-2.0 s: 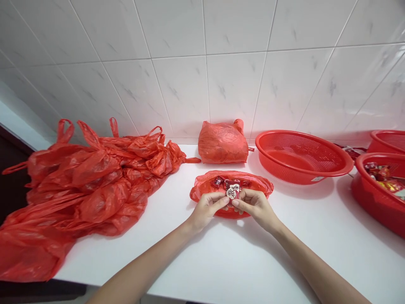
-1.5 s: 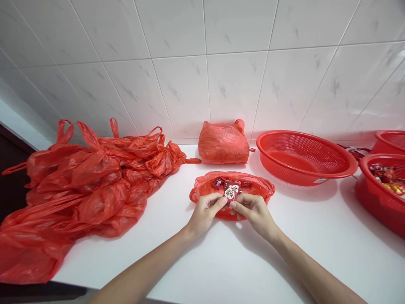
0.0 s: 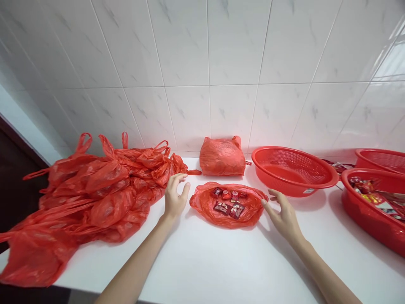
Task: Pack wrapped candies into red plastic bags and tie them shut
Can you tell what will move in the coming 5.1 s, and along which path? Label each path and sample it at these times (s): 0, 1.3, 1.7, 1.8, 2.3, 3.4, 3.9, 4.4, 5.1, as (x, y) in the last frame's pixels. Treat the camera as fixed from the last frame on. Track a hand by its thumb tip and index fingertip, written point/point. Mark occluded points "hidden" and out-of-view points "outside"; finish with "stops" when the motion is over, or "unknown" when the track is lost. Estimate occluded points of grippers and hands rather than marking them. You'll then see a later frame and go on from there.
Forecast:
left hand: (188, 183)/(188, 179) (204, 179)/(201, 185) (207, 182)/(203, 186) (207, 182)/(203, 185) (204, 181)/(202, 178) (207, 182)/(206, 181) stops
right hand: (262, 200)/(266, 192) (256, 206)/(257, 198) (262, 204)/(263, 200) (263, 203)/(265, 197) (250, 209)/(252, 194) unknown

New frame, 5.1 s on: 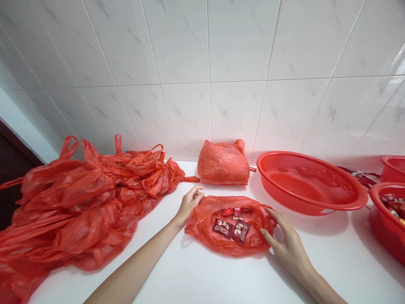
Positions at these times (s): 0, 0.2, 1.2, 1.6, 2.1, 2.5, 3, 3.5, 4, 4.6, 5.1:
left hand: (204, 194)/(204, 190) (204, 194)/(204, 189) (203, 193)/(203, 189) (203, 193)/(204, 189) (204, 193)/(204, 190) (204, 193)/(204, 190) (203, 193)/(204, 189) (202, 192)/(203, 190) (201, 203)/(203, 196) (200, 207)/(213, 199) (201, 221)/(208, 209)
right hand: (263, 225)/(262, 208) (263, 225)/(263, 207) (265, 225)/(265, 207) (267, 225)/(265, 208) (266, 225)/(265, 209) (267, 226)/(264, 210) (266, 226)/(263, 210) (265, 225)/(265, 207) (264, 226)/(268, 216) (267, 229)/(264, 214) (275, 225)/(270, 218)

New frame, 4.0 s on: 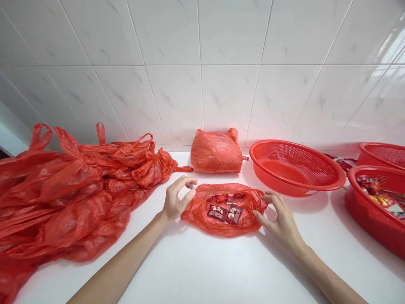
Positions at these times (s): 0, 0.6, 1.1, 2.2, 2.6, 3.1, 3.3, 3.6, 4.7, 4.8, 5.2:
red plastic bag with candies: (225, 209) (225, 208) (226, 208) (232, 223) (222, 216) (200, 219) (203, 218) (211, 212) (217, 202) stops
left hand: (195, 191)/(197, 185) (194, 196)/(207, 188) (196, 209)/(202, 197) (254, 171)/(249, 139) (228, 151)/(221, 128) (219, 152)/(213, 132) (218, 151)/(212, 131) (218, 150)/(209, 130) (205, 164)/(202, 143) (207, 171)/(208, 154) (201, 165)/(199, 163)
right hand: (256, 210)/(259, 201) (259, 212)/(255, 199) (266, 208)/(261, 202) (254, 151)/(250, 148) (300, 167)/(304, 149) (198, 213)/(199, 171) (204, 205)/(206, 171) (211, 198)/(206, 176) (243, 165)/(233, 168) (245, 165)/(235, 168) (250, 163)/(241, 167)

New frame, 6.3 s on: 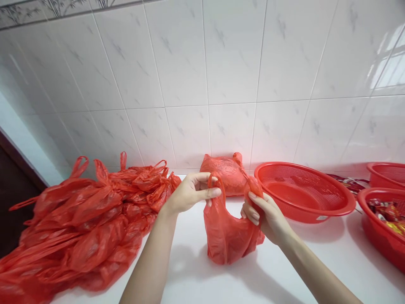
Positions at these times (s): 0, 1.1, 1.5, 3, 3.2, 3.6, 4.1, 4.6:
red plastic bag with candies: (230, 233) (236, 240) (235, 241) (244, 235) (242, 232) (235, 230) stops
left hand: (224, 194)/(215, 191) (237, 198)/(237, 192) (240, 198)/(225, 214) (248, 215)/(230, 215) (247, 212)/(229, 215) (244, 203)/(233, 214) (242, 193)/(233, 206) (237, 185)/(233, 196)
right hand: (248, 191)/(257, 210) (242, 225)/(246, 227) (251, 216)/(241, 216) unknown

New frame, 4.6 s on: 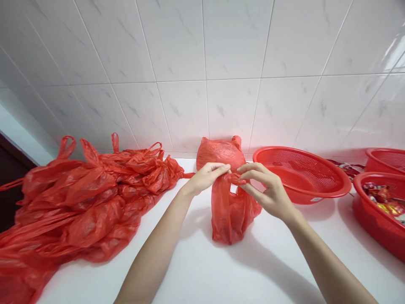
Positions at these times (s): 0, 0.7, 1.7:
red plastic bag with candies: (232, 213) (230, 200) (260, 238)
left hand: (234, 168)/(230, 179) (219, 169)/(218, 165) (275, 211)/(271, 199)
right hand: (243, 182)/(239, 185) (263, 193)/(265, 196) (264, 171)/(263, 166)

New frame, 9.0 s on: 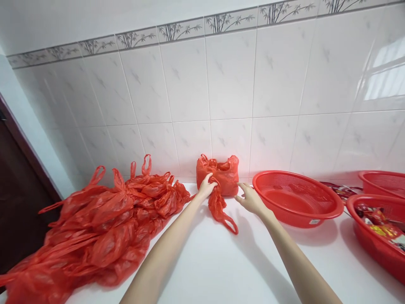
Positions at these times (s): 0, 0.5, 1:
empty crumpled red plastic bag: (218, 207) (225, 207) (231, 221)
left hand: (217, 184)/(215, 174) (220, 180)/(220, 179) (220, 188)/(220, 188)
right hand: (236, 196)/(234, 183) (228, 211)/(229, 210) (233, 225)/(234, 227)

